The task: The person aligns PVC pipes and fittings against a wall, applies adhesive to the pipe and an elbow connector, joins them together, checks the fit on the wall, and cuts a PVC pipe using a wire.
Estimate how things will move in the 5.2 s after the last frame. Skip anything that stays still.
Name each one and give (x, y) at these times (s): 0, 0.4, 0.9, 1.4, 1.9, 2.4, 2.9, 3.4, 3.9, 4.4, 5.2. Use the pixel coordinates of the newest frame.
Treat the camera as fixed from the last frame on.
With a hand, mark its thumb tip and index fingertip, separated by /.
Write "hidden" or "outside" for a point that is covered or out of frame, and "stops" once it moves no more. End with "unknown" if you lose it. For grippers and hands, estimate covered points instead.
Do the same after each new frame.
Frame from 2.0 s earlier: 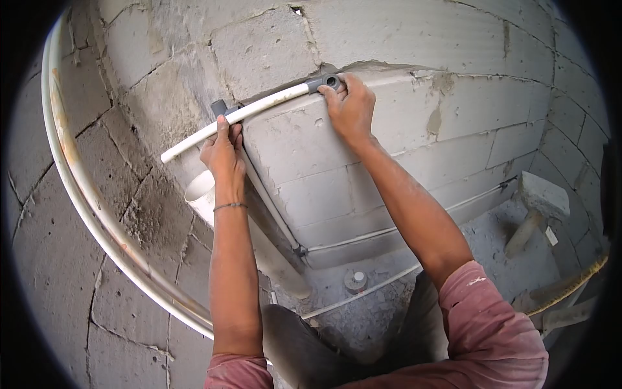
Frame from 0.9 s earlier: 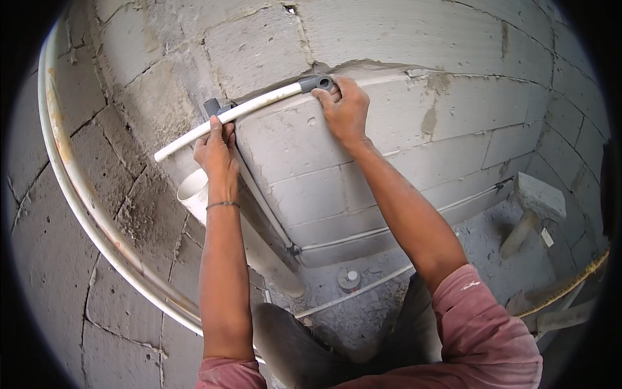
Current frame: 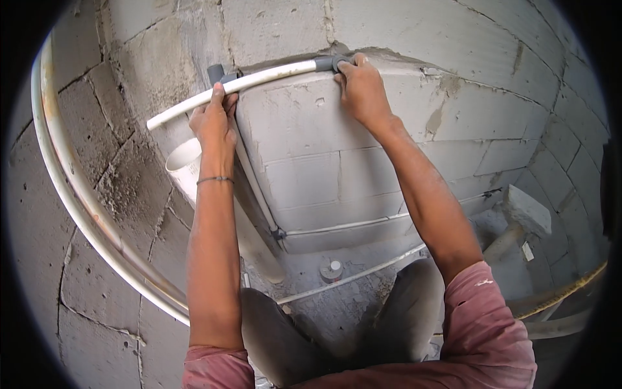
white PVC pipe with grey elbow: (247, 82) (245, 83) (248, 82) (250, 81) (300, 173) (296, 247) (285, 249) (287, 252) (272, 254) (253, 251) (309, 261)
left hand: (218, 85)/(220, 91) (219, 84)/(220, 90) (218, 85)/(221, 90) (219, 87)/(220, 91) (242, 160)/(250, 155) (287, 219)/(285, 227) (261, 221)/(271, 225) (248, 220)/(258, 224) (215, 216)/(232, 221) (181, 227)/(204, 224) (259, 262)/(281, 262)
right hand: (339, 75)/(340, 70) (339, 76)/(341, 68) (355, 89)/(370, 75) (411, 157)/(420, 136) (478, 244)/(454, 241) (451, 264)/(427, 265) (434, 275)/(413, 286) (429, 282)/(420, 295) (446, 259)/(447, 265) (383, 294)/(372, 277) (387, 251)/(392, 245)

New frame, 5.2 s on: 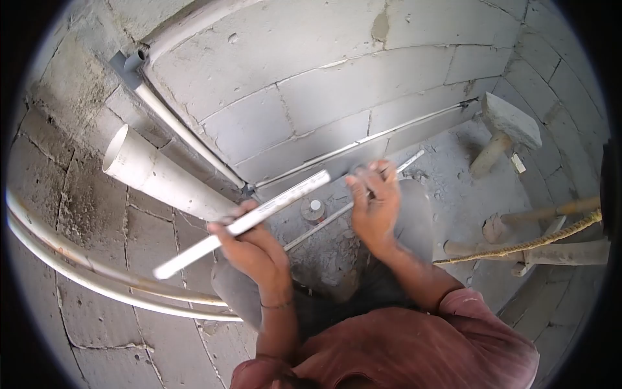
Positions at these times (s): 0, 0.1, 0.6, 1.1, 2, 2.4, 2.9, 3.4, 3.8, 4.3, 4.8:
white PVC pipe with grey elbow: (259, 215) (291, 198) (306, 178) (307, 169) (304, 179) (305, 177) (315, 140) (221, 49) (136, 54) (137, 56) (147, 45)
left hand: (206, 232)/(230, 225) (243, 218)/(260, 209) (278, 202)/(290, 191) (277, 209)/(283, 195) (298, 221)/(321, 212) (294, 224)/(312, 216) (277, 218)/(269, 210) (117, 86)/(106, 79) (118, 87)/(108, 75) (126, 79)/(118, 65) (132, 73)/(127, 53)
right hand: (351, 181)/(355, 173) (361, 154)/(369, 147) (346, 139)/(370, 108) (323, 147)/(353, 109) (304, 150)/(327, 107) (302, 150)/(326, 105) (382, 84)/(406, 73) (340, 9)/outside outside (209, 11)/outside (225, 6)/outside

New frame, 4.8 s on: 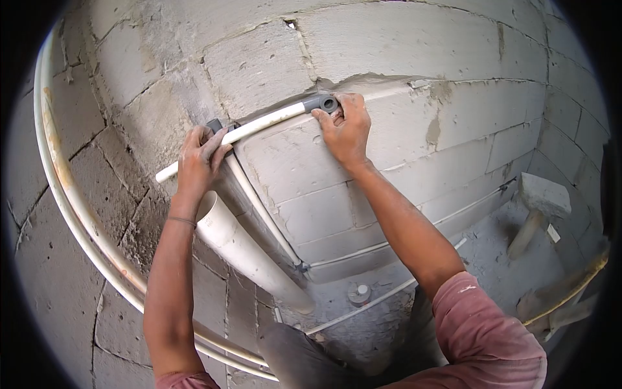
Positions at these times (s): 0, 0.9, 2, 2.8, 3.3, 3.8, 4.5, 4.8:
white PVC pipe with grey elbow: (246, 129) (252, 127) (234, 136) (233, 136) (239, 134) (303, 175) (392, 252) (385, 263)
left hand: (228, 148)/(225, 129) (229, 145)/(229, 128) (219, 151)/(213, 141) (219, 151)/(213, 141) (221, 155)/(217, 142) (285, 174)/(285, 159) (370, 271)/(366, 268) (371, 273)/(368, 272)
right hand: (315, 112)/(332, 100) (320, 106)/(335, 96) (316, 109)/(327, 98) (317, 110)/(329, 99) (319, 109)/(332, 99) (439, 154)/(470, 115) (440, 339)/(442, 338) (437, 338)/(440, 340)

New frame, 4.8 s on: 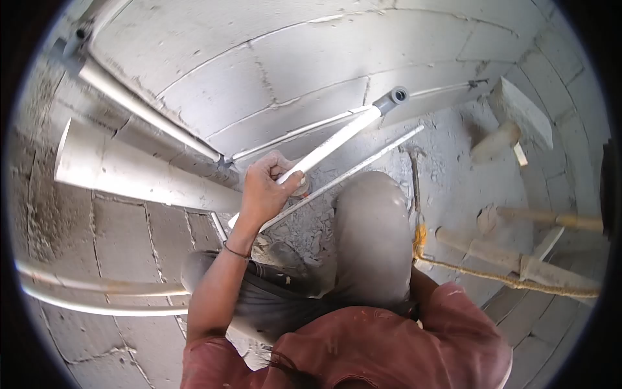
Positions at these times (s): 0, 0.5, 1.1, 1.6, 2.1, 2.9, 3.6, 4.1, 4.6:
white PVC pipe with grey elbow: (316, 156) (347, 197) (370, 218) (366, 222) (362, 224) (368, 223) stops
thin cutting wire blade: hidden (506, 192) (352, 201) (350, 205) (352, 213) (354, 211) (348, 200) (354, 219) (354, 218)
left hand: (296, 171)/(292, 170) (333, 204)/(328, 201) (357, 228)/(351, 226) stops
right hand: (392, 239)/(396, 241) (481, 226)/(477, 217) (363, 243)/(367, 245) (360, 244)/(366, 249) (360, 249)/(365, 252) (361, 247)/(367, 251) (359, 244)/(365, 249) (365, 257)/(371, 262) (364, 251)/(370, 258)

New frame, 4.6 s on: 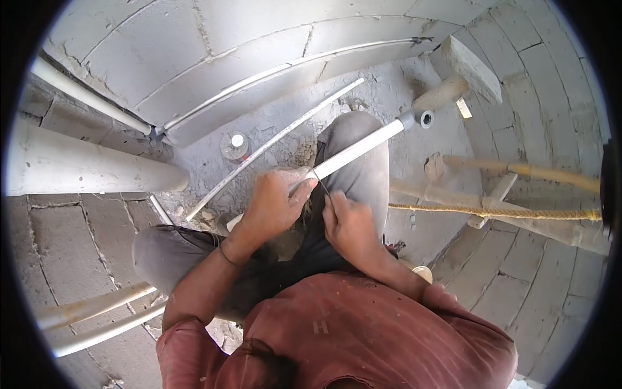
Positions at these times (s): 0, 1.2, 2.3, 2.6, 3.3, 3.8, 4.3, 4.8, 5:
white PVC pipe with grey elbow: (327, 168) (325, 165) (323, 167) (325, 166) (335, 163) (341, 168) (334, 169) stops
right hand: (326, 203)/(334, 209) (322, 194)/(330, 199) (319, 192)/(328, 194) (328, 203)/(337, 208) (335, 210)/(342, 212) (331, 203)/(340, 205) (335, 211)/(343, 214) (339, 214)/(348, 218) (328, 200)/(336, 204)

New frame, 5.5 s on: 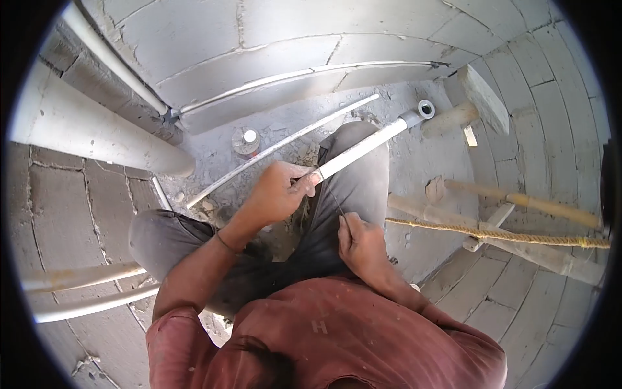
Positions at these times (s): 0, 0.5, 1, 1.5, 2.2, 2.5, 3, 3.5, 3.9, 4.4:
white PVC pipe with grey elbow: (330, 167) (338, 187) (341, 186) (341, 186) (342, 186) (339, 186) (351, 198) (333, 170) stops
thin cutting wire blade: (328, 189) (324, 175) (327, 181) (329, 192) (335, 195) (335, 199) (333, 188) (329, 190) (323, 180) (321, 166)
left hand: (315, 179)/(308, 192) (327, 192)/(318, 204) (328, 193)/(321, 204) (329, 193)/(317, 205) (331, 194)/(330, 193) (325, 192)/(324, 191) (339, 209)/(338, 202) (318, 178)/(312, 180) (319, 181)/(313, 183) (325, 184)/(322, 180)
right hand: (340, 218)/(346, 223) (333, 212)/(340, 215) (339, 215)/(345, 219) (343, 225)/(348, 228) (345, 228)/(351, 233) (347, 229)/(354, 234) (343, 218)/(348, 222) (342, 222)/(349, 224) (338, 217)/(342, 221) (332, 199)/(338, 203)

